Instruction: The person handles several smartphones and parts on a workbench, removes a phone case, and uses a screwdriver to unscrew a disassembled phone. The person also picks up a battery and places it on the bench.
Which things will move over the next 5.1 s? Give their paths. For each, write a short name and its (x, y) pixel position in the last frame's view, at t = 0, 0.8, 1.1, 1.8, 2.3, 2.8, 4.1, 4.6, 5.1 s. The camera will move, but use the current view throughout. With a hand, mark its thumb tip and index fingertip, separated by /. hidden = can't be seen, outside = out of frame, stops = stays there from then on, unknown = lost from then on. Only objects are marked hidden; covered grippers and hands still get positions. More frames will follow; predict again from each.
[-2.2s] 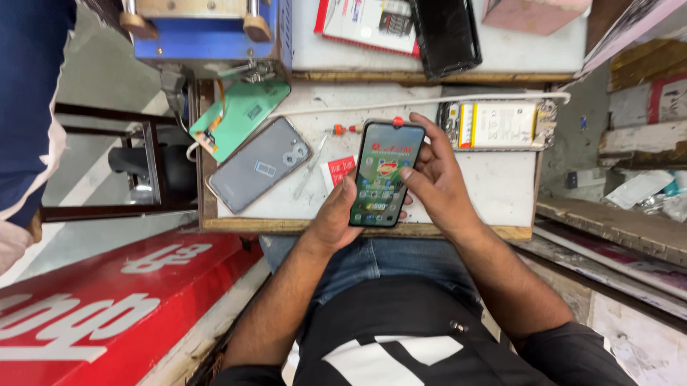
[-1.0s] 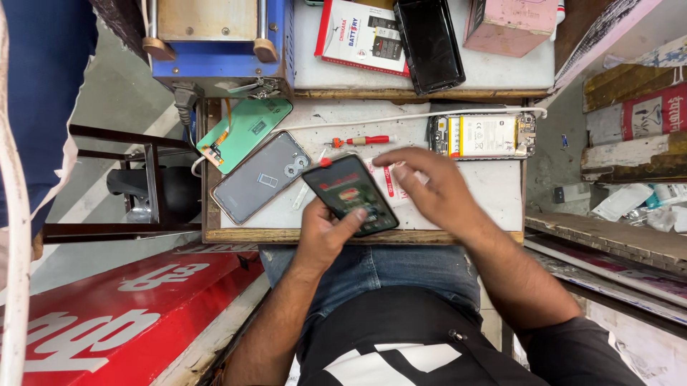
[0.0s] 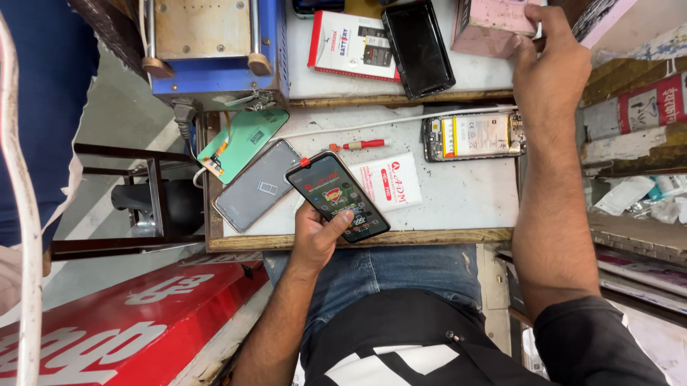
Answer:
green rubber band: hidden hidden hidden hidden hidden hidden (378, 141) (383, 167) (441, 164)
left hand: (349, 214)/(346, 195) (350, 213)/(348, 192) (349, 212)/(347, 191) (351, 212)/(350, 191) (353, 214)/(352, 192) (353, 214)/(351, 191) (341, 208)/(326, 171) (343, 209)/(339, 172) (354, 212)/(350, 170)
right hand: (520, 41)/(534, 15) (495, 39)/outside (457, 48)/outside outside outside unknown

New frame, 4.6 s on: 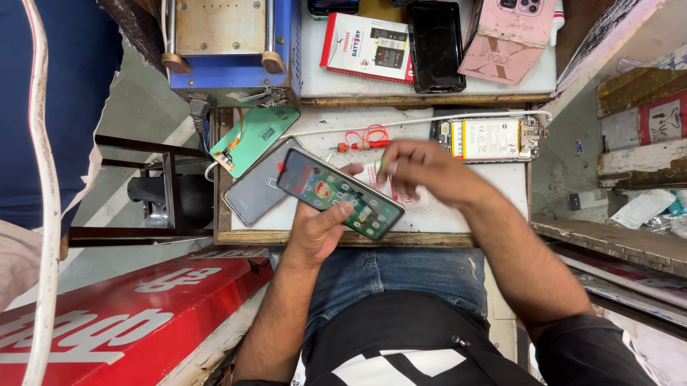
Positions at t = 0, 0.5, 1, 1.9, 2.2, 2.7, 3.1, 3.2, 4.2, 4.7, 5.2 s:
smartphone with lit screen: (339, 194) (350, 195) (303, 202) (342, 227) (342, 222) (355, 204) (358, 180) (369, 163) (391, 155) (385, 175) (392, 176)
green rubber band: (391, 168) (449, 167) (419, 202) (391, 205) (381, 217) (390, 229) (375, 214) (377, 203) (388, 196) (390, 212) (398, 214)
left hand: (349, 208)/(347, 171) (360, 211)/(359, 170) (319, 212)/(313, 183) (362, 233)/(353, 218) (369, 226)/(362, 206) (369, 217)/(358, 176) (354, 199)/(345, 172) (351, 200)/(338, 171) (374, 213)/(360, 173) (377, 200)/(369, 172) (390, 232)/(385, 206)
right hand: (389, 165)/(384, 171) (447, 171)/(431, 181) (453, 178)/(419, 173) (405, 193)/(375, 198) (394, 207)/(383, 204) (444, 196)/(413, 205) (398, 186)/(378, 188) (403, 179)/(383, 179) (438, 152)/(392, 138) (439, 156)/(384, 149) (442, 158)/(381, 155)

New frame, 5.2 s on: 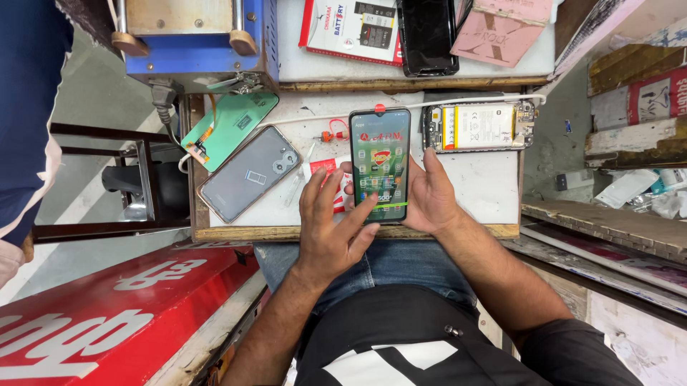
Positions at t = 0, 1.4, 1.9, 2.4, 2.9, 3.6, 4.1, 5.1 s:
smartphone with lit screen: (380, 165) (368, 197) (112, 212) (11, 196) outside hidden hidden hidden
green rubber band: (386, 205) (391, 230) (160, 194) (39, 156) outside hidden hidden hidden
grey and orange phone back panel: (250, 174) (250, 174) (250, 174) (250, 174) (265, 166) (267, 168) (274, 154) (255, 161)
brown phone case: (250, 175) (250, 175) (250, 175) (250, 175) (266, 167) (269, 168) (274, 157) (255, 162)
left hand: (378, 224)/(373, 197) (344, 198)/(341, 180) (99, 238)/(86, 214) (2, 240)/(8, 208) outside (179, 170)/(182, 153) (294, 178)/(270, 148) (294, 164)/(285, 146)
right hand: (432, 145)/(368, 142) (410, 169)/(352, 162) (312, 170)/(304, 156) (311, 156)/(312, 145) (314, 139)/(306, 103) (319, 146)/(307, 100) (315, 141)/(306, 102) (305, 147)/(297, 122)

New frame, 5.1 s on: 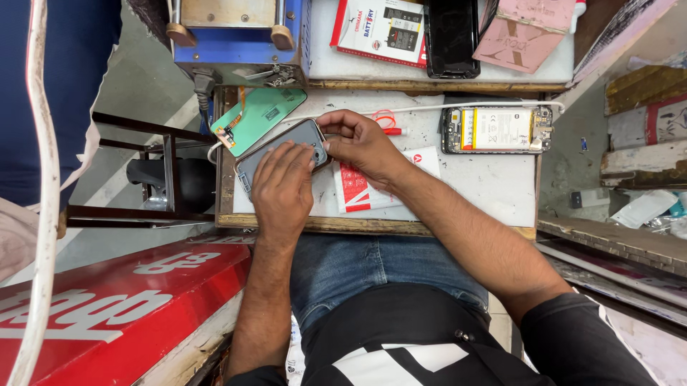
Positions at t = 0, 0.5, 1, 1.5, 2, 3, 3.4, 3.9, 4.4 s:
grey and orange phone back panel: (281, 151) (298, 170) (323, 172) (378, 169) (359, 172) (403, 164) stops
left hand: (314, 160)/(307, 142) (322, 178)/(326, 165) (295, 172)/(291, 148) (349, 159)/(350, 140) (326, 156)/(372, 135) (369, 182)/(375, 178) (376, 169)/(374, 171) (380, 158)/(377, 157) (379, 172)/(385, 165)
right hand: (326, 145)/(319, 121) (329, 142)/(323, 118) (373, 169)/(362, 153) (393, 169)/(387, 153) (405, 168)/(401, 140) (405, 151)/(386, 132) (403, 156)/(387, 134) (403, 155)/(387, 132) (408, 153)/(391, 130)

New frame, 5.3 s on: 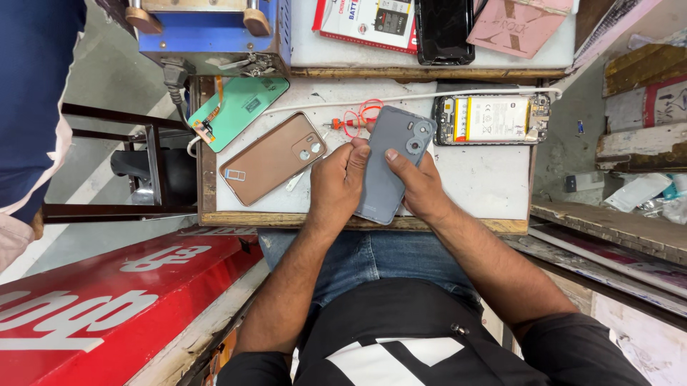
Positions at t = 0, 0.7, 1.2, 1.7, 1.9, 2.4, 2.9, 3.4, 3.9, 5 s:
grey and orange phone back panel: (391, 164) (391, 165) (406, 145) (407, 138) (404, 137) (411, 141) (411, 142) (418, 134) (418, 132) (426, 133)
left hand: (367, 149)/(363, 159) (364, 148)/(360, 157) (355, 177)/(363, 168) (361, 159)/(360, 173) (358, 167)/(365, 175) (353, 170)/(352, 159) (340, 157)/(340, 159) (329, 151)/(328, 152) (354, 163)/(354, 162) (342, 165)/(338, 160)
right hand: (390, 151)/(376, 128) (388, 153)/(375, 128) (411, 135)/(400, 106) (382, 154)/(378, 144) (385, 151)/(379, 145) (383, 157)/(381, 146) (381, 160)/(382, 149) (391, 151)/(388, 142) (391, 148)/(388, 140) (398, 146)/(400, 136)

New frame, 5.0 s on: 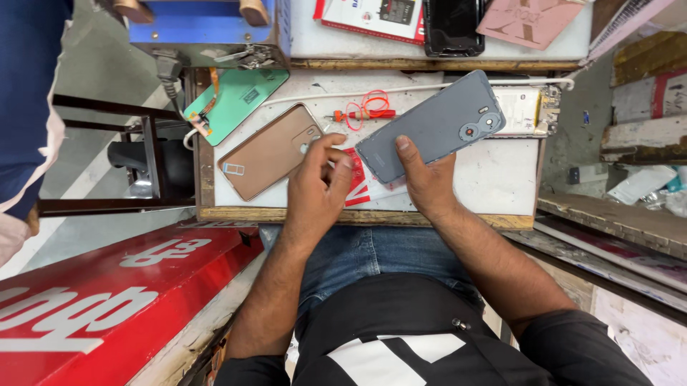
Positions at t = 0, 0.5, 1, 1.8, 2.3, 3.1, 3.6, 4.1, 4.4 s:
grey and orange phone back panel: (430, 127) (424, 132) (437, 120) (440, 122) (440, 127) (415, 150) (410, 115) (340, 116) (336, 123)
left hand: (344, 160)/(339, 154) (348, 138)/(356, 158) (367, 155)/(372, 140) (372, 151)/(377, 141) (364, 140)/(372, 151) (354, 147)/(345, 150) (378, 196)/(368, 196) (369, 147)/(376, 144) (368, 151)/(383, 157)
right hand: (401, 140)/(404, 129) (391, 147)/(387, 144) (406, 137)/(398, 129) (409, 134)/(397, 135) (405, 136)/(392, 140) (388, 146)/(385, 141) (384, 146)/(387, 129) (394, 156)/(388, 130) (393, 166)/(388, 129)

